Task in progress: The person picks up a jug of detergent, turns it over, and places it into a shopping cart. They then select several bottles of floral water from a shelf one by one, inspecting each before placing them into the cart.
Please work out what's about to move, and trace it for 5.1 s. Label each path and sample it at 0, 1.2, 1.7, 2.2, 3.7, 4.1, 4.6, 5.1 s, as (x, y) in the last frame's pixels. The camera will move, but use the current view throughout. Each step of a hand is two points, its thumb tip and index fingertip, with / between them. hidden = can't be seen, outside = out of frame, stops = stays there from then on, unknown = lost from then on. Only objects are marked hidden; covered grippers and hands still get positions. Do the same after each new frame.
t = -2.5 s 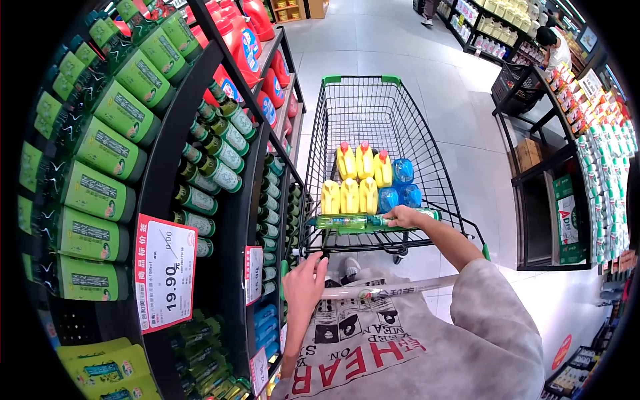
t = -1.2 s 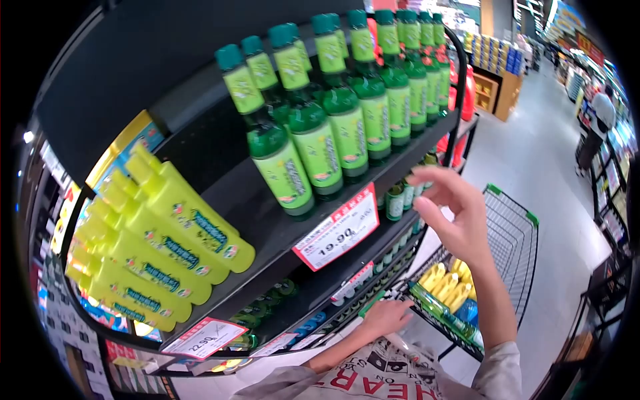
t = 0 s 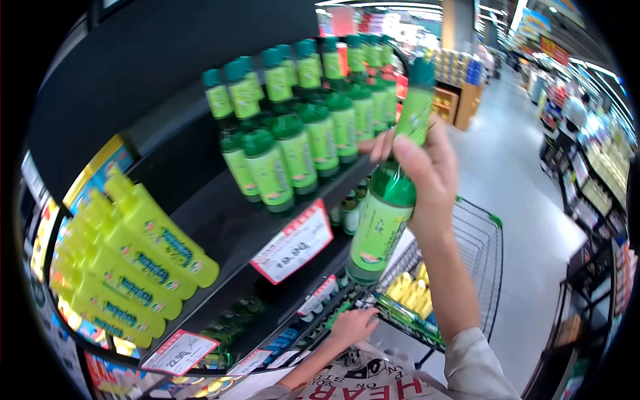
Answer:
green floral water bottle with lime label: (386, 204) (398, 308) (399, 309) (398, 307) (400, 309) (398, 311) (400, 308) (434, 286)
left hand: (377, 321)/(375, 311) (388, 304)/(403, 321) (387, 303)/(402, 320) (385, 304)/(399, 317) (380, 305)/(397, 316) (382, 305)/(397, 317) (381, 307)/(390, 316) (383, 318)/(383, 311)
right hand: (397, 138)/(398, 121) (426, 272)/(412, 271) (424, 272)/(413, 271) (417, 274)/(410, 275) (421, 276)/(406, 274) unknown

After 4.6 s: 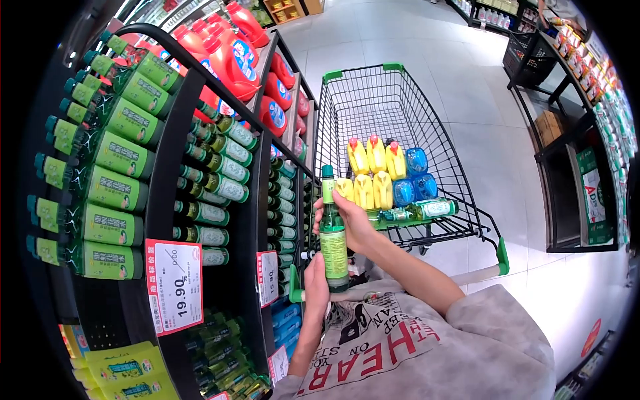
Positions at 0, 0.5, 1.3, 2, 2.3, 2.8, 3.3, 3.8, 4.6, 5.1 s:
green floral water bottle with lime label: (333, 242) (346, 198) (366, 190) (358, 204) (361, 204) (369, 204) stops
green floral water bottle with lime label: (96, 259) (96, 259) (96, 259) (96, 259) (96, 259) (96, 259) (96, 259) (100, 263) (326, 216) (334, 232)
black wire shopping cart: (380, 160) (377, 160) (364, 158) (363, 155) (363, 154) (358, 161) (361, 162) (358, 163) (373, 158) (373, 158)
left hand: (316, 254)/(335, 251) (328, 262)/(324, 253) (327, 261)/(322, 257) (326, 259)/(321, 255) (327, 260)/(322, 255) (326, 261)/(318, 256) (328, 263)/(320, 258) (327, 263)/(319, 260) (301, 251)/(335, 240) (303, 247)/(337, 242)
right hand: (335, 190)/(316, 205) (365, 156)/(349, 163) (344, 195)/(345, 186) (338, 211)/(344, 204) (347, 209)/(344, 203) (305, 160)/(304, 159) (56, 262)/(49, 224) (59, 272)/(56, 239) (297, 175)/(290, 166) (319, 191)/(313, 181)

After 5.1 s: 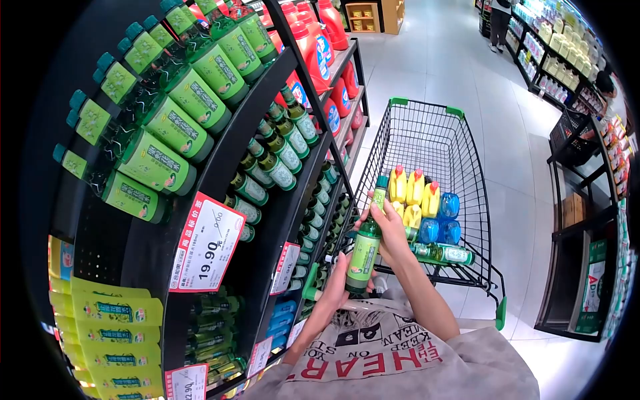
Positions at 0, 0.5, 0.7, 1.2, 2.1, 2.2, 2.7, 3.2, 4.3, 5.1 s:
green floral water bottle with lime label: (366, 247) (367, 246) (368, 244) (376, 240) (367, 249) (362, 249) (383, 226) (399, 218) (389, 228) (395, 230)
left hand: (338, 251)/(368, 256) (340, 252)/(367, 256) (342, 253)/(366, 252) (336, 252)/(366, 251) (343, 255)/(370, 261) (341, 255)/(368, 263) (346, 261)/(355, 253) (342, 267)/(338, 261) (341, 267)/(336, 264) (339, 267)/(334, 265)
right hand: (373, 206)/(368, 195) (375, 203)/(367, 197) (373, 203)/(366, 200) (388, 197)/(374, 203) (376, 202)/(359, 205) (374, 203)/(357, 205) (403, 188)/(388, 184) (383, 218)/(383, 209) (364, 228)/(368, 221) (362, 177)/(365, 170)

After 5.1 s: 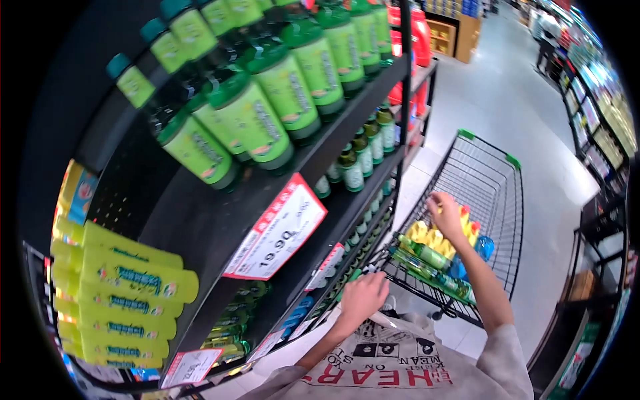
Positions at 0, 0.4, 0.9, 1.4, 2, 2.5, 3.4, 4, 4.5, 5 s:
green floral water bottle with lime label: (245, 115) (245, 115) (235, 118) (435, 225) (414, 267) (419, 269) (418, 272) (414, 275) (471, 240) (453, 237)
left hand: (386, 282)/(382, 279) (385, 284)/(382, 279) (386, 286)/(382, 280) (391, 277)/(401, 274) (392, 271)/(415, 280) (395, 270)/(418, 279) (392, 274)/(411, 276) (411, 289)/(412, 282) (377, 280)/(378, 274) (384, 285)/(385, 278)
right hand: (428, 202)/(431, 196) (259, 14)/(279, 8) (175, 66)/(222, 57) (467, 159)/(458, 157) (435, 226)/(431, 229) (442, 230)/(435, 230) (445, 229)/(427, 234) (434, 232)/(415, 240) (501, 217)/(483, 213) (435, 234)/(439, 225)

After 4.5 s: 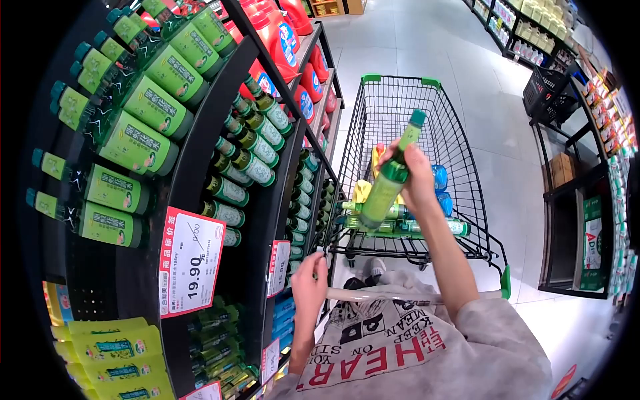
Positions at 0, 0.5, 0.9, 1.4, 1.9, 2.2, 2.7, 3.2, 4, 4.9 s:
green floral water bottle with lime label: (390, 181) (394, 185) (384, 196) (383, 200) (383, 192) (388, 195) stops
black wire shopping cart: (405, 169) (401, 163) (398, 159) (396, 151) (395, 155) (399, 160) (400, 166) (399, 166) (416, 168) (392, 190)
left hand: (322, 260)/(321, 254) (333, 261)/(330, 254) (332, 260)/(329, 255) (330, 259)/(329, 256) (327, 259)/(324, 257) (326, 260)/(324, 259) (328, 263)/(325, 262) (332, 262)/(328, 263) (337, 264)/(334, 262) (336, 284)/(333, 286)
right hand: (412, 142)/(392, 147) (371, 187)/(373, 176) (360, 198)/(365, 190) (359, 200)/(361, 191) (371, 195)/(367, 185) (368, 178)/(365, 173) (287, 209)/(313, 213) (421, 261)/(430, 266) (463, 272)/(465, 279) (462, 271)/(466, 278)

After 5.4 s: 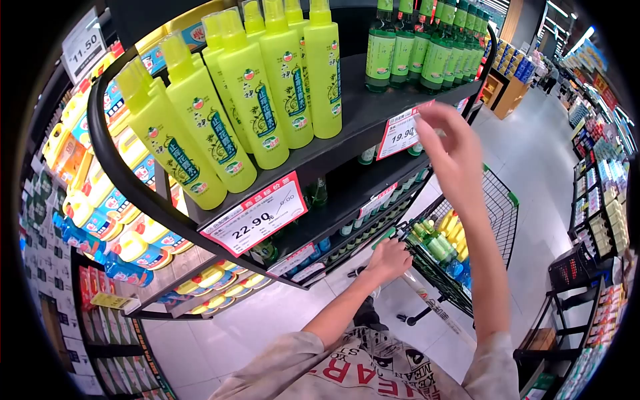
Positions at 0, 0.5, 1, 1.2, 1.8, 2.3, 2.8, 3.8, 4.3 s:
yellow-green spray bottle: (324, 75) (327, 77) (381, 61) (447, 199) (412, 266) (413, 261) (411, 264) (410, 267) (467, 265)
black wire shopping cart: (461, 240) (455, 250) (457, 258) (463, 259) stops
left hand: (408, 259)/(401, 262) (393, 276)/(385, 278) (387, 293)/(377, 293) (400, 280)/(391, 284) (404, 266)/(412, 282) (401, 264)/(408, 275) (412, 279)/(409, 268) (413, 290)/(412, 275) (400, 286)/(400, 276)
right hand: (419, 127)/(422, 115) (312, 59)/(337, 30) (385, 34)/(402, 26) (469, 176)/(465, 164) (445, 250)/(438, 238) (442, 252)/(434, 243) (436, 254)/(423, 254) (436, 254)/(418, 251) (483, 255)/(478, 248)

